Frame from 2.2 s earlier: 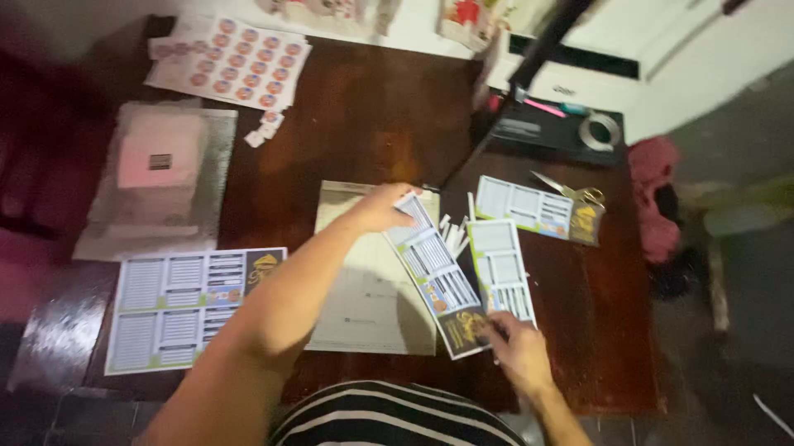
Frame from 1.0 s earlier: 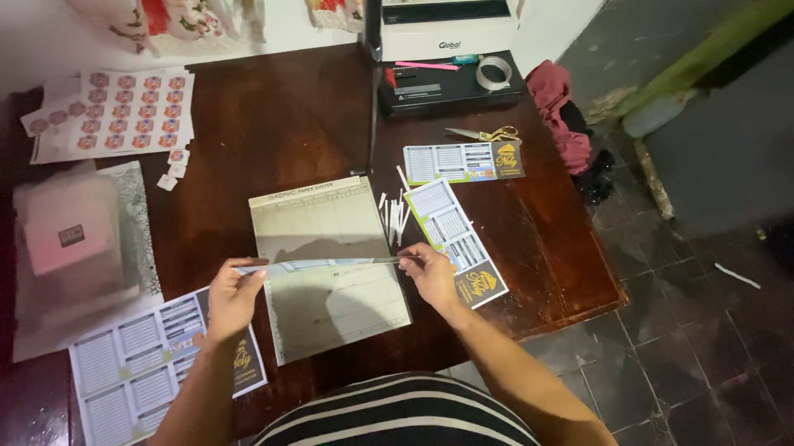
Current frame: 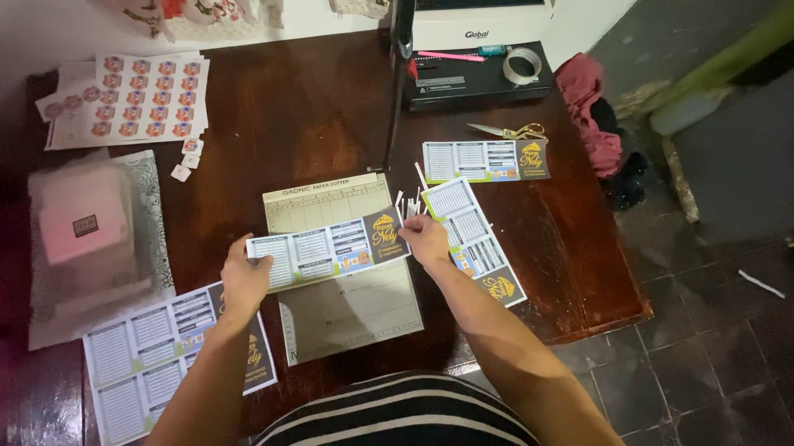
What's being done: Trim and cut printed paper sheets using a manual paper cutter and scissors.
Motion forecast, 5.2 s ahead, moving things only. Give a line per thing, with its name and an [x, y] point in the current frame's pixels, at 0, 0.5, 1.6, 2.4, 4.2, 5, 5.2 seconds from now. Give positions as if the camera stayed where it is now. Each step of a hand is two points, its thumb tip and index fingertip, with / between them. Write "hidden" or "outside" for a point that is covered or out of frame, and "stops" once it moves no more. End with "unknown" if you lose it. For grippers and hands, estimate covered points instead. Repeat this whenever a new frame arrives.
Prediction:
printed menu flyer strip: [329, 250] [334, 241] [328, 245] [329, 246] [323, 249] [308, 250] [308, 250]
black paper cutter blade arm: [399, 68] [399, 68] [399, 68] [399, 68] [386, 111] [402, 275] [404, 272]
left hand: [269, 258]/[250, 236] [285, 243]/[278, 211] [395, 254]/[396, 211] [395, 255]/[396, 214] [389, 256]/[390, 220] [385, 256]/[382, 219] [384, 258]/[382, 219]
right hand: [401, 231]/[408, 225] [400, 227]/[403, 223] [403, 223]/[405, 219] [405, 235]/[406, 229] [386, 53]/[395, 46] [434, 396]/[445, 336] [429, 396]/[444, 341]

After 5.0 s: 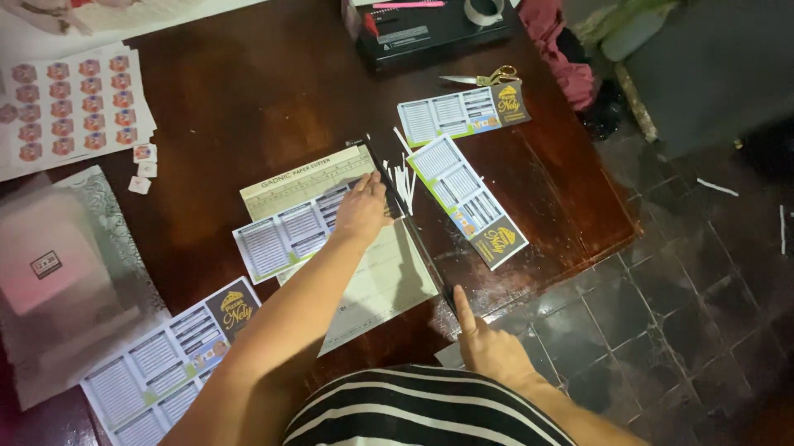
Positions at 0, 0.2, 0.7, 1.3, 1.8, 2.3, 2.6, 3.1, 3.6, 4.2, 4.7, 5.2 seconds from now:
printed menu flyer strip: [310, 232] [310, 231] [315, 230] [323, 229] [321, 228] [317, 230] [318, 212] [378, 226] [389, 243] stops
black paper cutter blade arm: [416, 238] [414, 235] [426, 201] [407, 36] stops
left hand: [389, 223]/[379, 187] [388, 225]/[380, 187] [389, 225]/[380, 185] [391, 221]/[385, 183] [287, 214]/[263, 186] [264, 251]/[246, 234] [265, 243]/[250, 230] [354, 292]/[342, 280] [400, 268]/[393, 203] [401, 261]/[392, 192] stops
right hand: [468, 343]/[468, 286] [461, 345]/[465, 292] [492, 283]/[466, 224] [437, 89]/[446, 86] [395, 224]/[405, 211] [393, 220]/[402, 205] [400, 213]/[407, 200] [403, 219]/[404, 224] [398, 224]/[408, 229] [395, 205]/[401, 205] [390, 180]/[389, 166] [391, 179]/[387, 165]

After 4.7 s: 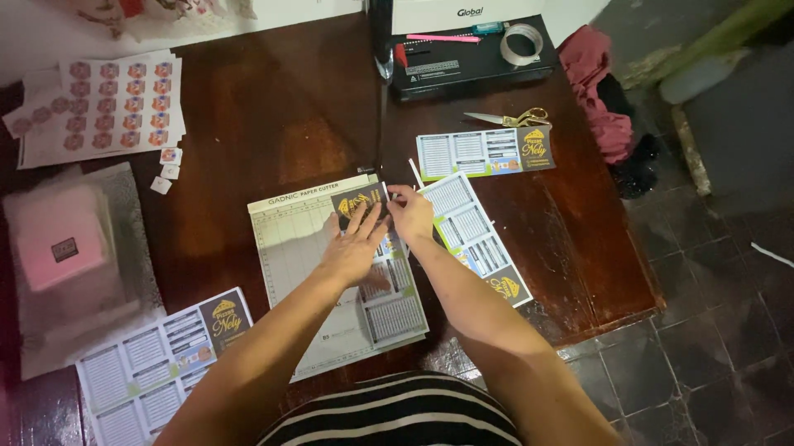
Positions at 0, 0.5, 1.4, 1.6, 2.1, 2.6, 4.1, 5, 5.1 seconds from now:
black paper cutter blade arm: [383, 74] [383, 74] [383, 74] [383, 74] [383, 74] [383, 74] [383, 74] [371, 91] [373, 98]
left hand: [384, 295]/[385, 221] [383, 291]/[387, 221] [382, 284]/[385, 226] [381, 284]/[385, 225] [372, 259]/[385, 219] [382, 286]/[387, 211] [385, 284]/[390, 209] [377, 285]/[377, 202] [374, 286]/[375, 201]
right hand: [390, 204]/[391, 189] [392, 203]/[390, 188] [392, 202]/[390, 188] [392, 203]/[391, 188] [392, 201]/[391, 188] [435, 298]/[433, 291] [429, 307]/[428, 300] [392, 94]/[398, 95] [376, 117]/[380, 116]

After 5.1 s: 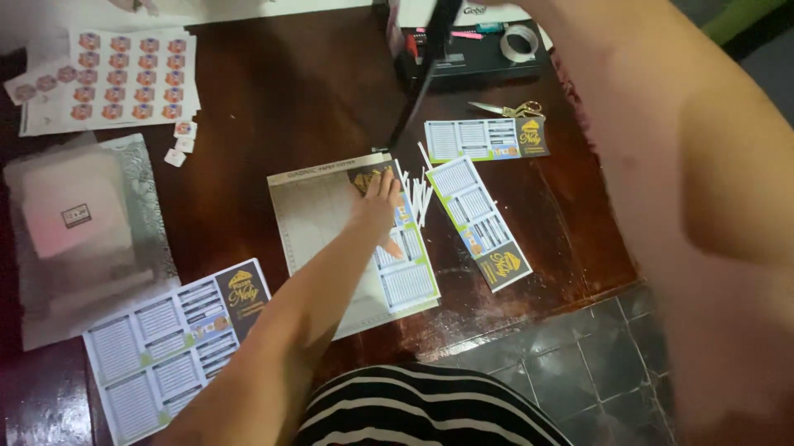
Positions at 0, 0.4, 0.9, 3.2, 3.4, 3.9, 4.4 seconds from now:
black paper cutter blade arm: [424, 72] [437, 209] [431, 252] [441, 53] stops
left hand: [392, 260]/[394, 180] [396, 260]/[394, 178] [395, 265]/[393, 181] [404, 264]/[401, 183] [404, 261]/[397, 181] [406, 260]/[394, 181] [405, 236]/[417, 201]
right hand: [458, 77]/[459, 78] [492, 280]/[489, 250] [464, 356]/[479, 297] unknown

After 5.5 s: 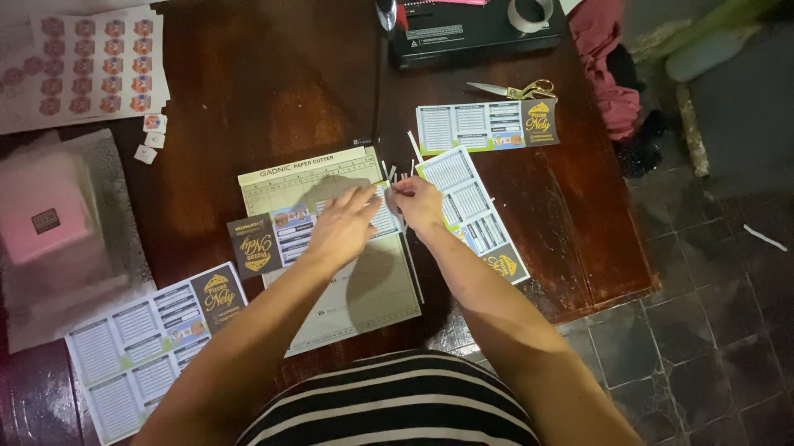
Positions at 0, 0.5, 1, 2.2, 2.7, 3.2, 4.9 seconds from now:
printed menu flyer strip: [316, 230] [316, 230] [314, 228] [311, 230] [311, 231] [307, 233] [300, 245]
black paper cutter blade arm: [385, 43] [385, 43] [385, 43] [385, 43] [385, 43] [340, 147] [383, 49]
right hand: [392, 194]/[397, 188] [390, 193]/[392, 190] [392, 198]/[393, 192] [395, 214]/[397, 209] [423, 157]/[421, 155] [421, 139]/[432, 133] unknown

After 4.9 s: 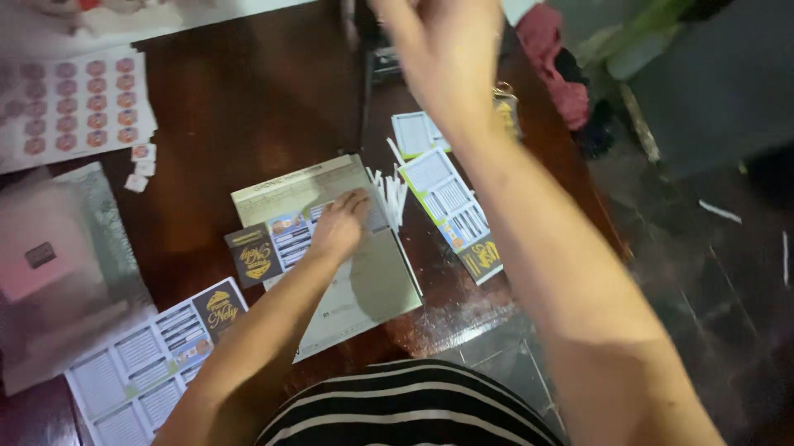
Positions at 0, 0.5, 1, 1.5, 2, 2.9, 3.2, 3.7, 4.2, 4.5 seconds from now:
printed menu flyer strip: [306, 238] [313, 232] [404, 224] [491, 120] [473, 117] stops
printed menu flyer strip: [454, 216] [454, 216] [454, 216] [454, 216] [454, 216] [471, 204] [453, 208] [333, 234] stops
left hand: [362, 230]/[364, 201] [251, 260]/[232, 253] [368, 221]/[375, 202] [356, 274]/[349, 252] [364, 292]/[358, 278] [355, 294]/[352, 274] [345, 257]/[335, 228] [287, 234]/[279, 212] [282, 240]/[273, 223] [278, 240]/[273, 229]

